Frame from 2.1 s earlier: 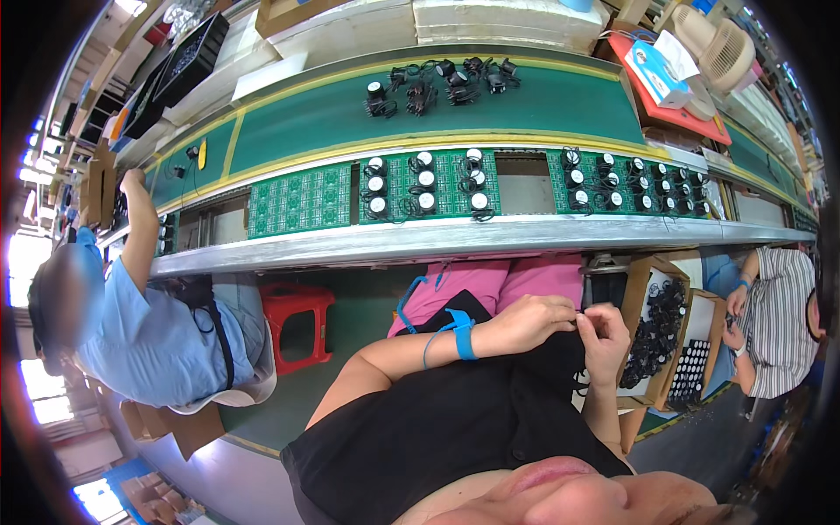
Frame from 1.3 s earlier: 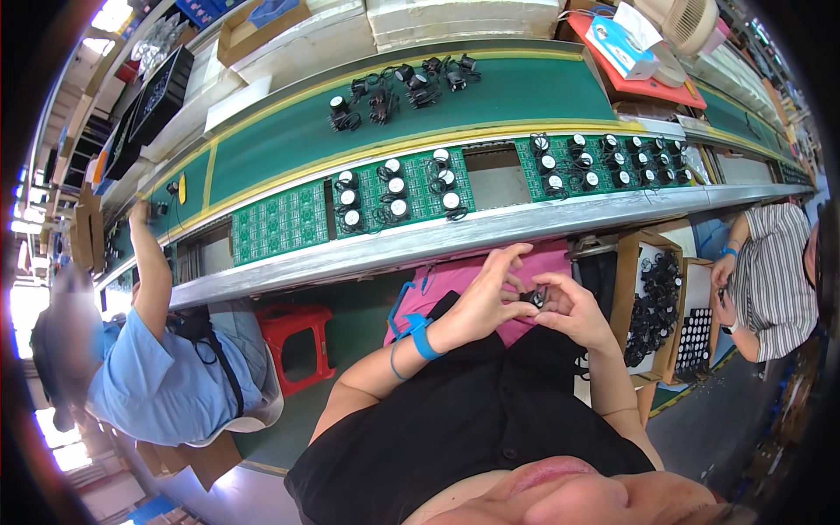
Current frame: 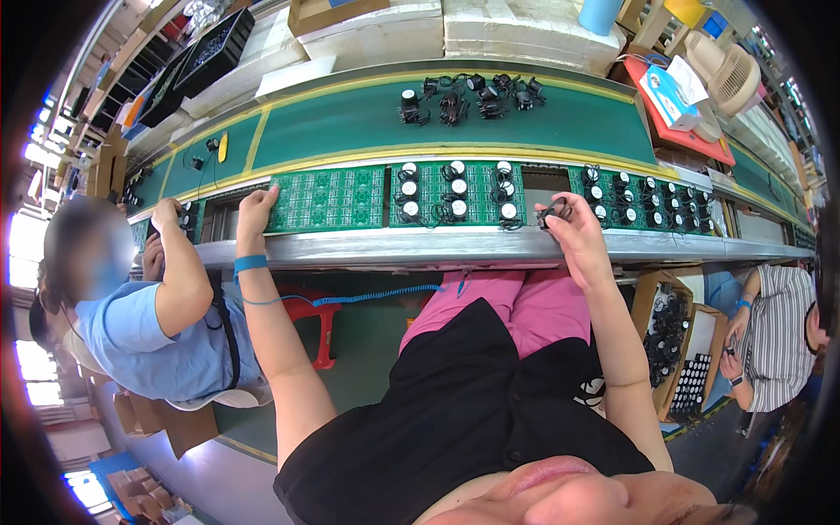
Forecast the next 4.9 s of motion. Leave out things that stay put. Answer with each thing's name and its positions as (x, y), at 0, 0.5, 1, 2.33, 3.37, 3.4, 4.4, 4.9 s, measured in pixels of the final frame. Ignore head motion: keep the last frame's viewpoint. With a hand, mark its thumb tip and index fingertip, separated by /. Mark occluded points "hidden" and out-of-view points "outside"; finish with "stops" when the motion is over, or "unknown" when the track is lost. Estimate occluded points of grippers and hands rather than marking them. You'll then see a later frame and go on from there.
bare green circuit board: (325, 198) (295, 165) (491, 196) (500, 194) stops
green circuit board with nine components: (458, 192) (411, 191) (311, 200) stops
black wired component with white top: (551, 215) (491, 192) (611, 261) (567, 212) (563, 208) stops
left hand: (275, 185)/(275, 200) (233, 204)/(245, 194) (422, 181)/(426, 176) (439, 189)/(413, 171) (498, 241)/(503, 225) (498, 241)/(503, 225) (487, 239)/(492, 227) (484, 233)/(489, 222)
right hand: (550, 218)/(553, 196) (481, 204)/(486, 183) (603, 269)/(622, 249) (564, 226)/(565, 188) (571, 220)/(554, 183) (571, 220)/(554, 183) (694, 286)/(697, 273) (652, 317)/(666, 291)

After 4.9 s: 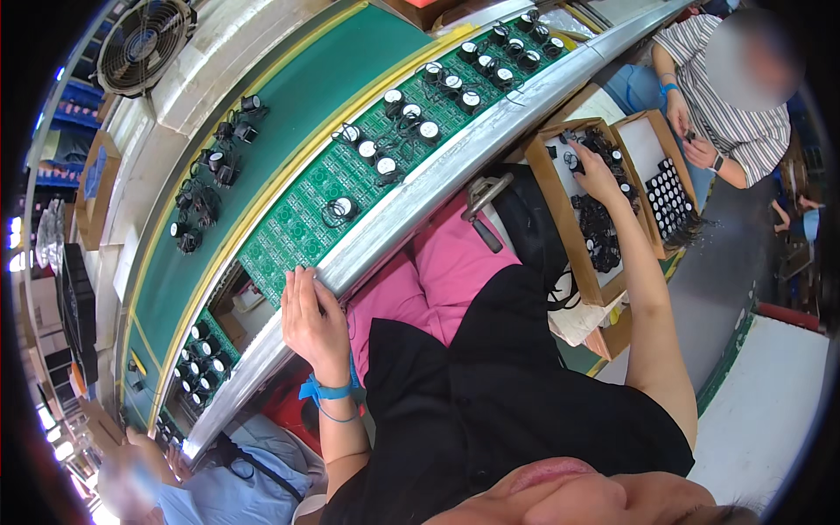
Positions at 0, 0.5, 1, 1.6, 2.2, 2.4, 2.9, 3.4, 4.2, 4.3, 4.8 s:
black wired component with white top: (575, 161) (605, 159) (390, 261) (326, 180) (339, 183) (339, 184) (341, 188) (335, 188) (340, 185) (336, 187) (327, 192)
left hand: (313, 284)/(308, 271) (354, 288)/(350, 273) (398, 272)/(350, 220) (321, 273)/(299, 257) (327, 268)/(312, 257) (330, 271)/(311, 256) (327, 270)/(309, 258) (321, 269)/(309, 258) (320, 269)/(309, 258) (323, 270)/(308, 259) (312, 274)/(304, 262)
right hand: (577, 171)/(571, 137) (583, 166)/(595, 149) (427, 271)/(386, 228) (355, 177)/(329, 167) (370, 171)/(340, 172) (369, 169)/(340, 172) (373, 167)/(340, 177) (353, 176)/(351, 173) (361, 171)/(348, 175) (354, 176)/(346, 176) (551, 96)/(543, 89)

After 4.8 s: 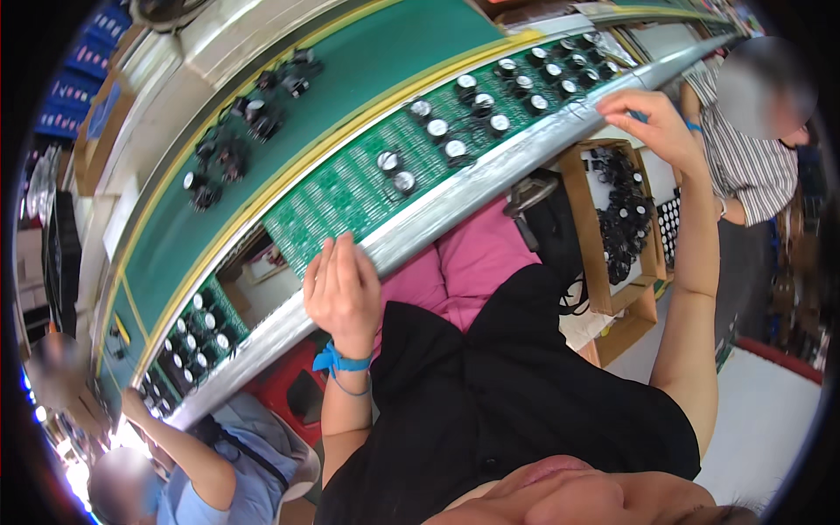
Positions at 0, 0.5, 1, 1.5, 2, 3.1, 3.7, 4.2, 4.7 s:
black wired component with white top: hidden hidden (616, 159) (407, 139) (378, 136) stops
black wired component with white top: hidden hidden hidden hidden hidden hidden (599, 155) (607, 156) (514, 217)
left hand: (350, 249)/(346, 234) (343, 248)/(341, 234) (342, 249)/(338, 234) (366, 248)/(355, 233) (372, 246)/(363, 233) (368, 247)/(361, 235) (346, 252)/(345, 238) (345, 253)/(344, 240) (497, 252)/(491, 198)
right hand: (612, 119)/(604, 110) (587, 180)/(578, 162) (614, 170)/(605, 143) (432, 139)/(394, 129) (419, 126)/(381, 126) (441, 107)/(373, 113) (600, 157)/(602, 149) (602, 157)/(609, 152) (537, 206)/(496, 214)

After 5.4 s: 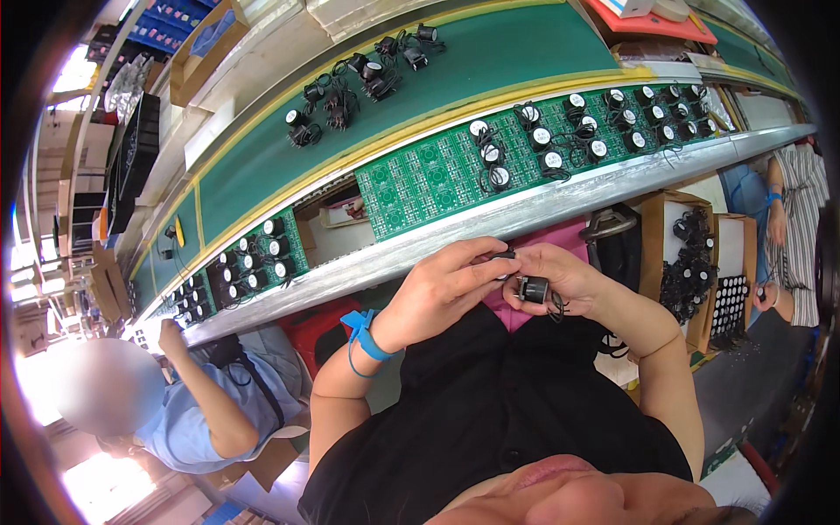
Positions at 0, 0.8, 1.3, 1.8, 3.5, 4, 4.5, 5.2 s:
black wired component with white top: (503, 257) (432, 195) (433, 194) stops
black wired component with white top: (534, 289) (556, 288) (560, 289) (560, 289) (565, 290) stops
left hand: (495, 290)/(516, 264) (440, 206)/(430, 184) (442, 205)/(428, 187) (441, 205)/(430, 187) (445, 201)/(435, 184) (448, 199)/(437, 182) (447, 201)/(437, 183) (437, 201)/(429, 184)
right hand: (520, 252)/(503, 277) (543, 254)/(533, 276) (547, 259)/(538, 276) stops

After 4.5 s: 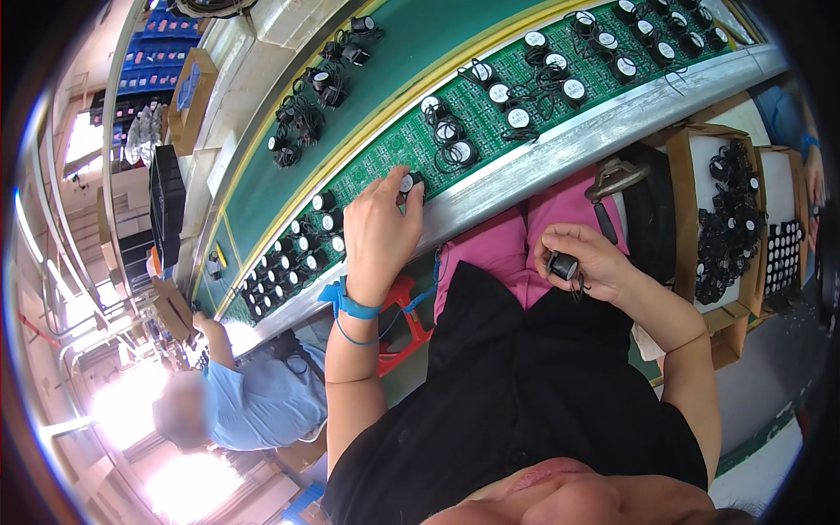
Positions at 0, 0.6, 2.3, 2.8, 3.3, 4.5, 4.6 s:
black wired component with white top: (406, 184) (403, 181) (418, 183) stops
black wired component with white top: (564, 265) (566, 267) (573, 267) (570, 267) (570, 268) (541, 246) (537, 246)
left hand: (417, 189)/(406, 172) (409, 190)/(400, 174) (419, 193)/(420, 174) (420, 194)/(421, 175) (422, 189)/(424, 171) (510, 273)/(504, 245) (524, 282)/(515, 250)
right hand: (547, 232)/(540, 252) (550, 233)/(542, 254) (559, 235)/(550, 254) (554, 235)/(547, 255) (554, 237)/(547, 257) (536, 211)/(519, 219) (530, 207)/(513, 213)

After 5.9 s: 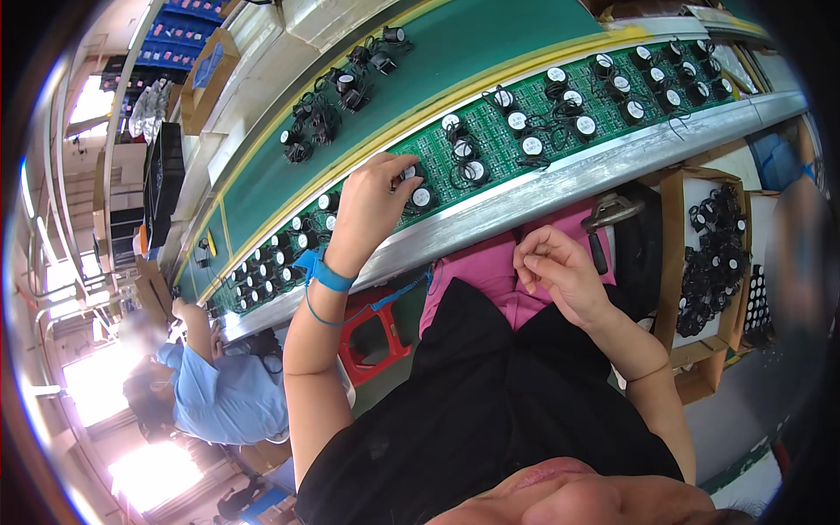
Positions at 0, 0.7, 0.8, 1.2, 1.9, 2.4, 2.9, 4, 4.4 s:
black wired component with white top: hidden (705, 218) (705, 218) (701, 219) (399, 149) (388, 158) (390, 154) (386, 149) (381, 150)
left hand: (417, 181)/(415, 161) (404, 181)/(405, 167) (408, 174)/(407, 160) (416, 181)/(417, 154) (392, 236)/(382, 224) (411, 243)/(400, 226) (415, 241)/(403, 220) (418, 236)/(408, 215) (417, 233)/(407, 214)
right hand: (528, 260)/(524, 251) (657, 250)/(655, 246) (710, 238)/(706, 229) (697, 226)/(704, 215) (452, 142)/(427, 119) (438, 146)/(418, 132) (440, 137)/(417, 126) (434, 136)/(418, 126) (425, 137)/(410, 123)

